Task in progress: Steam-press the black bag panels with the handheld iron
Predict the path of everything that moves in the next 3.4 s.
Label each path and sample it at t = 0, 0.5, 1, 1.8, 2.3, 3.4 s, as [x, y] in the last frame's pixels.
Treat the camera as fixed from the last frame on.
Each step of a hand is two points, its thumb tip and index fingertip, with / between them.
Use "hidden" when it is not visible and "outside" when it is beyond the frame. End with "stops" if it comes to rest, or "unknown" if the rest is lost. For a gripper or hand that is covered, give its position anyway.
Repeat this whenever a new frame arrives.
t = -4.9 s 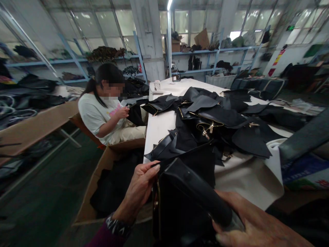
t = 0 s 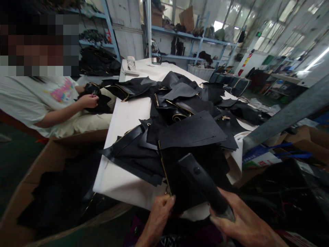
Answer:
black handheld iron: [205, 185] [192, 179] [225, 216] [252, 246] [233, 246] outside
black bag panel with gold zipper: [193, 152] [203, 166] [205, 180] [210, 205] [224, 206] [212, 216]
left hand: [177, 194]/[175, 212] [194, 223]/[197, 244] unknown
right hand: [212, 216]/[210, 212] [199, 211]/[197, 204] outside outside outside outside

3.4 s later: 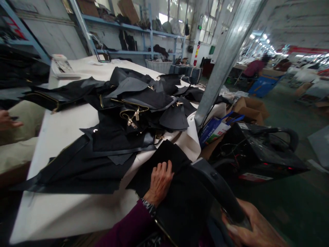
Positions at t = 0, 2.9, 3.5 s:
black handheld iron: [220, 191] hidden [196, 174]
black bag panel with gold zipper: [178, 192] [174, 181] [177, 190]
left hand: [170, 171]/[171, 162] [170, 199]/[175, 193] [168, 161]/[167, 155]

